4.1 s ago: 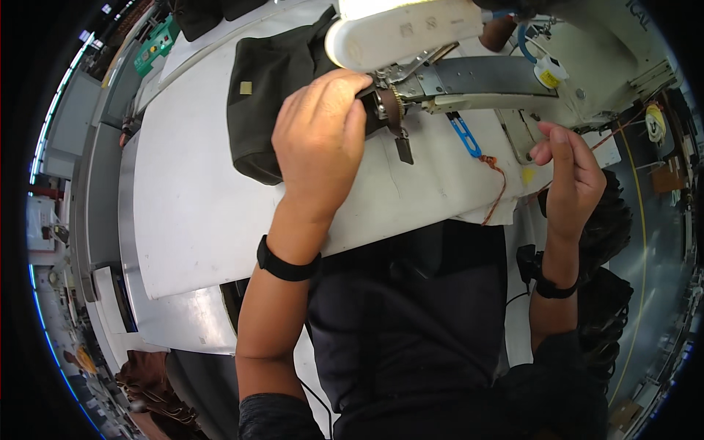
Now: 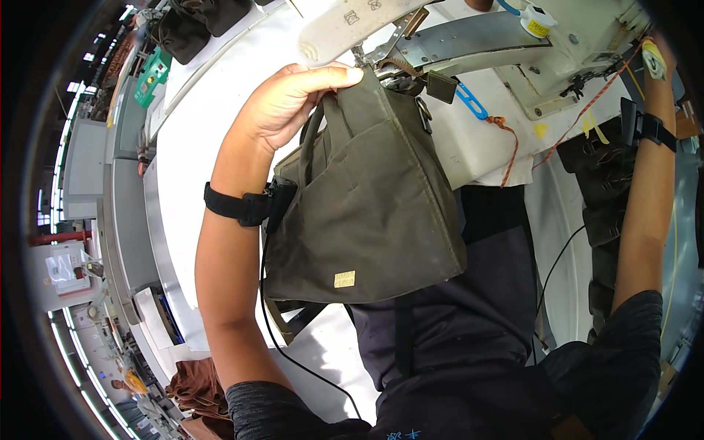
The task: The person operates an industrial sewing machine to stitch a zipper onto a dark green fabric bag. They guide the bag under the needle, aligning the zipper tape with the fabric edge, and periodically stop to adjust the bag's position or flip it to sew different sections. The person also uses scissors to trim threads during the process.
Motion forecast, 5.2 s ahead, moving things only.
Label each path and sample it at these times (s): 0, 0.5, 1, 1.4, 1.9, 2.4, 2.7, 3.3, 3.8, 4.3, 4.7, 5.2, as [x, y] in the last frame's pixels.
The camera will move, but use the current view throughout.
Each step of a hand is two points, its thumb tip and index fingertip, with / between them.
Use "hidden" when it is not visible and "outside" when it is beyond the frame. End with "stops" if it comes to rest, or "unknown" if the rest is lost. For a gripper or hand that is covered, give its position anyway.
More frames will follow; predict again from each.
dark green fabric bag: [368, 198] [367, 196] [358, 196] [350, 193] [357, 196] [370, 201] [368, 196] [388, 194] [388, 183] stops
left hand: [347, 73]/[359, 73] [346, 75]/[357, 73] [349, 86]/[358, 66] [350, 90]/[354, 82] [330, 85]/[331, 80] [357, 106]/[353, 94] [355, 106]/[352, 85] [358, 92]/[345, 96] [361, 87]/[349, 93] [361, 89]/[351, 91] [372, 83]/[357, 73] [369, 84]/[354, 79]

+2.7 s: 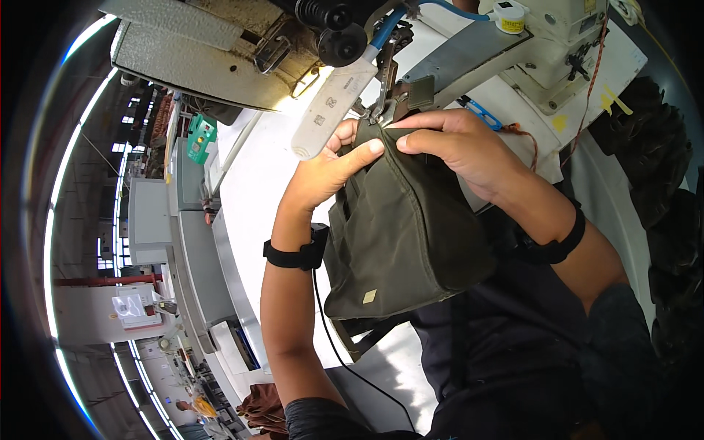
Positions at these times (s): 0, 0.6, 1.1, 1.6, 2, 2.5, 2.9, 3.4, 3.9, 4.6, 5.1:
dark green fabric bag: [405, 225] [418, 222] [418, 212] [415, 212] [417, 212] [419, 209] [419, 209] [356, 204] [366, 184] [308, 170] [312, 168]
left hand: [378, 150]/[374, 129] [378, 137]/[370, 141] [378, 133]/[373, 138] [379, 134]/[373, 136] [383, 130]/[375, 119] [382, 131]/[372, 125] [357, 130]/[358, 116] [324, 121]/[321, 103] [363, 216]/[357, 149] [370, 171]/[376, 135] [376, 171]/[378, 133]
right hand: [402, 144]/[387, 136] [411, 123]/[413, 111] [404, 112]/[404, 105] [401, 105]/[405, 103] [402, 112]/[410, 107] [398, 104]/[404, 105] [396, 104]/[405, 102] [398, 147]/[417, 149] [388, 151]/[399, 157] unknown

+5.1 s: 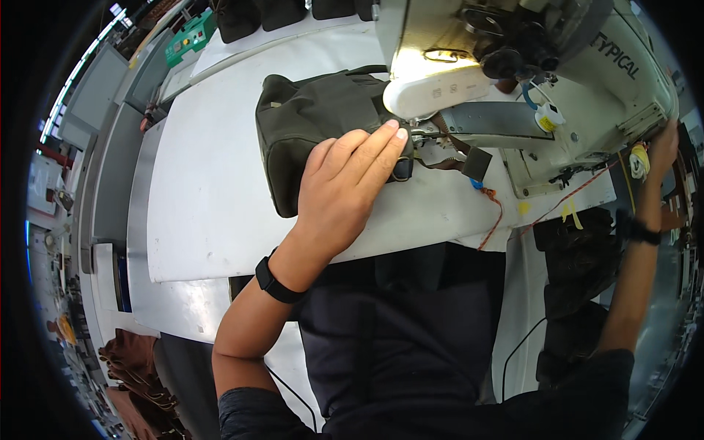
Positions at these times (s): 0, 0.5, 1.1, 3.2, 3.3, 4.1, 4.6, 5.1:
dark green fabric bag: [313, 126] [318, 122] [308, 135] [314, 134] [314, 131] [327, 138] [324, 132] [342, 170]
left hand: [369, 165]/[400, 134] [375, 158]/[407, 133] [368, 157]/[402, 133] [381, 174]/[390, 134] [384, 173]/[395, 132] [269, 138]/[264, 110] [290, 48]/[297, 36] [319, 128]/[314, 106]
right hand: [655, 113]/[650, 108] [677, 97]/[673, 93] [668, 120]/[652, 111] [414, 116]/[444, 108] [418, 112]/[449, 102] [403, 180]/[404, 147] [379, 179]/[367, 166] [395, 179]/[386, 152]

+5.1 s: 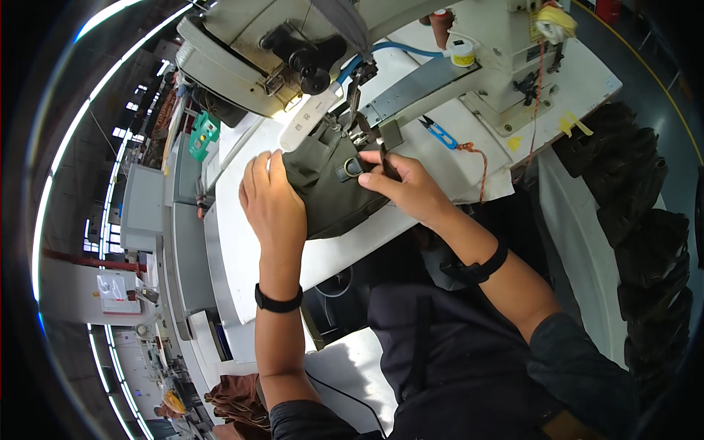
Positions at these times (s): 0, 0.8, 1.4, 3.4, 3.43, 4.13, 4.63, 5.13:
dark green fabric bag: [330, 187] [298, 187] [298, 185] [352, 163] [354, 163] [307, 166] [295, 164] [297, 164]
left hand: [301, 168]/[292, 155] [381, 205]/[343, 151] [379, 193]/[344, 147] [335, 139]/[337, 146] [334, 139]/[336, 146] [350, 183]/[352, 155] [351, 182]/[347, 148] [350, 184]/[347, 149]
right hand: [366, 177]/[360, 159] [361, 164]/[352, 149] [364, 157]/[354, 148] [374, 137]/[364, 141] [374, 139]/[363, 141] [366, 152]/[382, 174] [366, 137]/[385, 161] [353, 139]/[378, 155]

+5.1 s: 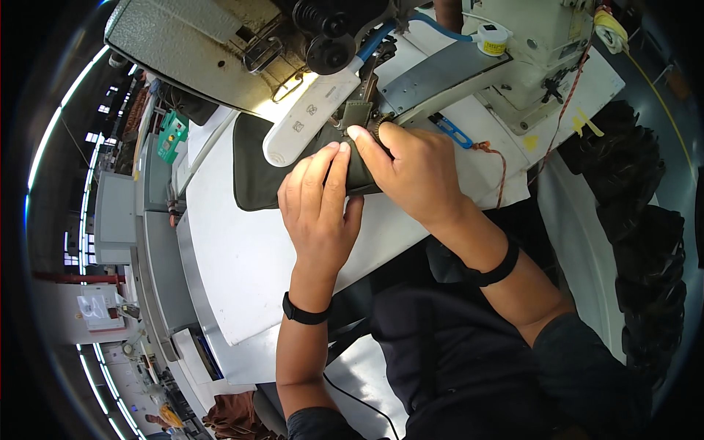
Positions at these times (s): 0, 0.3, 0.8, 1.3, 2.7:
dark green fabric bag: [280, 170] [283, 169] [284, 169] [279, 160] [281, 153]
right hand: [355, 136]/[386, 157] [353, 121]/[396, 120] [373, 145]/[387, 163] [381, 129]/[391, 152] [382, 153]/[371, 127]

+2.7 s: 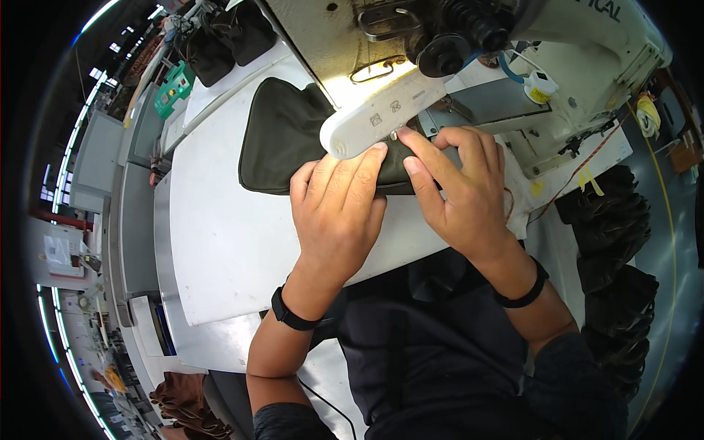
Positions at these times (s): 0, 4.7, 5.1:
dark green fabric bag: [303, 137] [290, 153] [300, 143]
left hand: [364, 190]/[381, 148] [376, 195]/[386, 147] [422, 209]/[351, 163]

